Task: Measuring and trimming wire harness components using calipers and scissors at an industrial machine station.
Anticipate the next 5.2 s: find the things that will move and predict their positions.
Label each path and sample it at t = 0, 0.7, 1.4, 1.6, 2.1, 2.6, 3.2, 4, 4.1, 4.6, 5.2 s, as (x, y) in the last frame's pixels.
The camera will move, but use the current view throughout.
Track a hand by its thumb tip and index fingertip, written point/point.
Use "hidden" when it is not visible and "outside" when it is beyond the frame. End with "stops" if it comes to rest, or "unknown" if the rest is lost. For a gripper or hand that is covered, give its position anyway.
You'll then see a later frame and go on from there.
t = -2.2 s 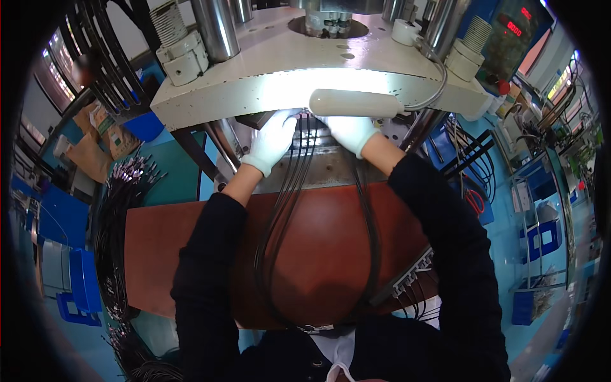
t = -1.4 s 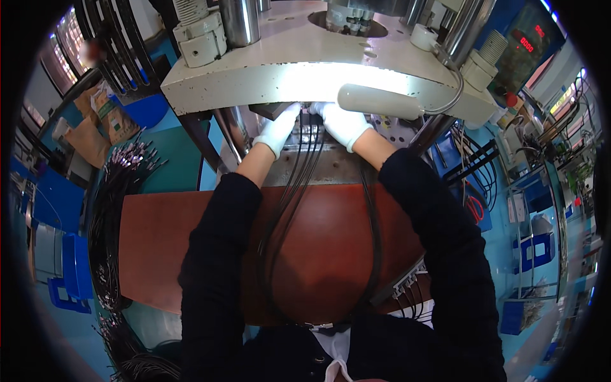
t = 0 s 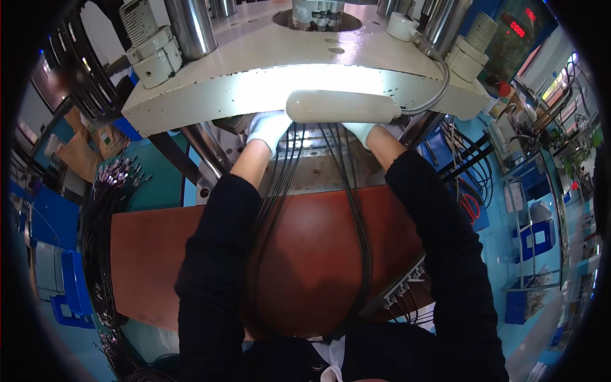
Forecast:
black cable bundle with molded connectors: (406, 308) (406, 308) (406, 308) (406, 308) (406, 308) (406, 308) (406, 308) (404, 306) (402, 314) (425, 338) (325, 369)
slotted steel fixture bar: (393, 286) (393, 286) (393, 286) (393, 286) (393, 286) (393, 286) (393, 286) (397, 280) (408, 287) (498, 279) (487, 250)
left hand: (302, 109)/(281, 107) (298, 142)/(289, 117) (276, 262)/(260, 219) (251, 337)/(237, 318) (246, 309)/(206, 291) (231, 304)/(211, 289) (230, 302)/(215, 288) (397, 312)/(405, 292) (403, 303)/(416, 297) (433, 360)/(434, 346) outside
right hand: (327, 99)/(329, 94) (334, 127)/(338, 108) (404, 244)/(401, 217) (416, 302)/(416, 295) (396, 273)/(405, 257) (398, 281)/(402, 264) (394, 281)/(402, 267) (418, 272)/(434, 252) (421, 292)/(439, 277) (478, 307)/(480, 296) (475, 252)/(474, 257)

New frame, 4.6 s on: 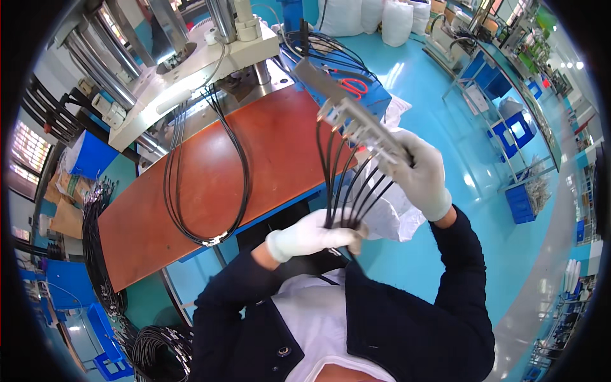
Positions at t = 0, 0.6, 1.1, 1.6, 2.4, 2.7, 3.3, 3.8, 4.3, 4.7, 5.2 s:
black cable bundle with molded connectors: (342, 220) (216, 250) (195, 248) (45, 264) (88, 279) hidden hidden hidden hidden hidden hidden
slotted steel fixture bar: (351, 110) (410, 126) (425, 140) (362, 99) (285, 125) hidden hidden hidden hidden hidden hidden
black cable bundle with bare metal terminals: hidden hidden hidden hidden hidden hidden (160, 365) (158, 366) outside outside outside
left hand: (354, 240)/(367, 231) (224, 261)/(237, 271) (199, 257)/(214, 263) (37, 240)/(51, 247) (82, 318)/(76, 313) (132, 362)/(132, 364) (142, 362)/(132, 362) (143, 362)/(127, 361) (129, 381)/(125, 373) (120, 381)/(117, 374) unknown
right hand: (375, 161)/(376, 151) (406, 136)/(411, 144) (418, 143)/(422, 156) (365, 121)/(365, 116) (314, 128)/(317, 116) (170, 241)/(158, 237) (137, 346)/(135, 340) (140, 346)/(135, 340) (120, 356)/(116, 354) (110, 354)/(105, 351) (97, 338)/(93, 332)

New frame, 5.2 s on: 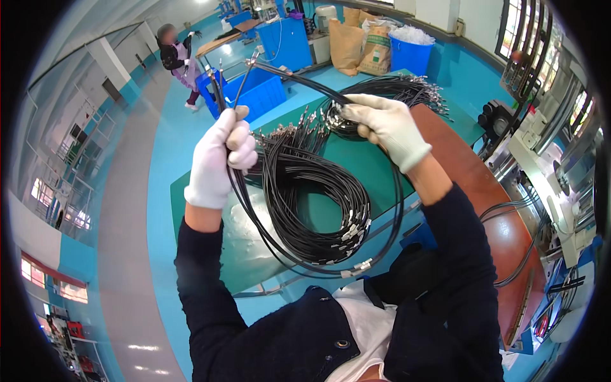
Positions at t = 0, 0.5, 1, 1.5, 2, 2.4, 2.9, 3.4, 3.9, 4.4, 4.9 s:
slotted steel fixture bar: hidden (522, 307) (522, 307) (522, 307) (522, 307) (522, 307) (522, 307) (523, 305) (509, 313) (497, 319) (496, 318)
black cable bundle with bare metal terminals: (243, 196) (430, 215) (467, 254) (466, 245) (490, 241) (490, 248) (480, 305) (481, 319) (478, 323) (474, 332) (473, 333)
left hand: (225, 109)/(246, 109) (477, 131)/(477, 130) (522, 190)/(517, 194) (519, 199)/(518, 204) (516, 221)/(519, 211) (506, 249)/(501, 247) (487, 312)/(475, 318) (487, 330)/(479, 330) (481, 333)/(477, 336) (480, 340)/(473, 340) (480, 341)/(471, 344)
right hand: (349, 110)/(345, 102) (497, 198)/(502, 182) (512, 264)/(520, 252) (479, 272)/(483, 260) (484, 255)/(479, 248) (505, 273)/(512, 247) (519, 315)/(535, 297) (518, 327)/(530, 316) (490, 341)/(505, 333) (491, 346)/(494, 333) (485, 347)/(491, 334)

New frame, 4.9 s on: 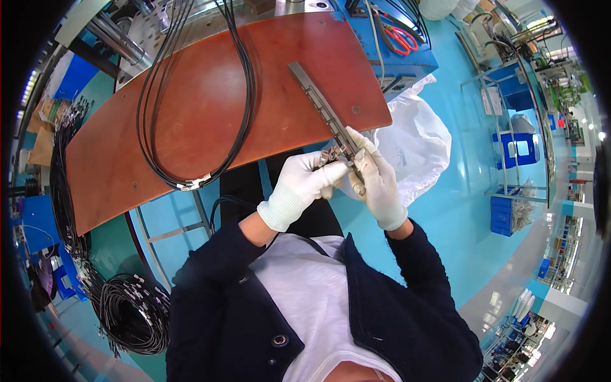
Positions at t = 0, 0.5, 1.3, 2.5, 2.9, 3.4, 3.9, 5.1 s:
slotted steel fixture bar: (327, 117) (334, 123) (335, 125) (336, 134) (334, 132) (339, 136) (338, 139) (337, 147)
black cable bundle with bare metal terminals: (323, 170) (321, 183) (317, 189) (317, 197) (314, 199) (314, 199) (314, 204) (314, 209)
left hand: (342, 164)/(341, 174) (339, 162)/(336, 168) (335, 157)/(340, 150) (338, 164)/(337, 172) (338, 166)/(341, 167) (328, 163)/(330, 159) (333, 167)/(326, 163) (322, 159)/(326, 170)
right hand: (360, 155)/(348, 132) (368, 160)/(354, 138) (370, 162)/(355, 141) (370, 170)/(355, 148) (369, 169)/(352, 146) (376, 167)/(359, 150) (376, 172)/(358, 154) (375, 180)/(358, 161)

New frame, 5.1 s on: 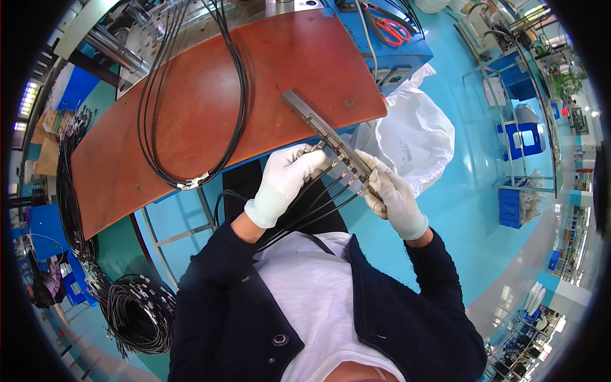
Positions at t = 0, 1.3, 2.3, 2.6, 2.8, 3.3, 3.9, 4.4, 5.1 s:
slotted steel fixture bar: (334, 141) (335, 148) (342, 154) (339, 156) (339, 157) (340, 156) (339, 157) (340, 155) (344, 163)
left hand: (319, 155)/(324, 165) (323, 160)/(322, 179) (309, 160)/(316, 153) (313, 155)/(316, 165) (315, 155)/(318, 167) (321, 150)/(324, 161) (316, 146)/(324, 162) (298, 168)/(289, 161) (300, 155)/(298, 154)
right hand: (373, 173)/(357, 155) (373, 184)/(356, 159) (386, 180)/(363, 167) (385, 182)/(361, 172) (384, 183)/(359, 174) (375, 190)/(358, 167) (379, 193)/(363, 168) (383, 188)/(365, 169) (386, 190)/(366, 174)

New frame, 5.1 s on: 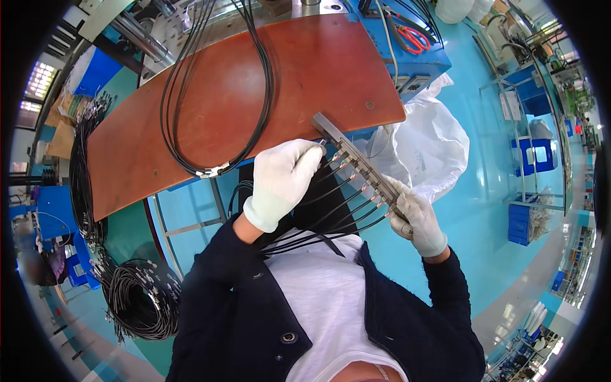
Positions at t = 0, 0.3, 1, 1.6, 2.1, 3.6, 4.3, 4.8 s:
black looped cable bundle with metal terminals: (213, 171) (213, 171) (213, 171) (213, 171) (239, 216) (349, 106) (234, 86) (214, 76)
slotted steel fixture bar: hidden hidden outside outside outside (281, 57) (226, 71) (218, 67)
slotted steel fixture bar: (361, 165) (357, 171) (284, 163) (165, 175) (130, 194) (187, 99) (188, 102) (201, 115)
black cable bundle with bare metal terminals: (327, 208) (327, 210) (274, 215) (179, 205) (156, 212) (175, 135) (180, 130) (191, 131)
left hand: (319, 153)/(317, 152) (318, 156)/(321, 166) (288, 200)/(271, 148) (168, 185)/(159, 184) (121, 212)/(131, 204) (178, 109)/(167, 110) (192, 113)/(175, 114) (189, 138)/(177, 130)
right hand: (400, 194)/(381, 178) (398, 198)/(377, 184) (317, 171)/(287, 154) outside outside (356, 45)/(344, 41) (346, 17)/(349, 43) outside

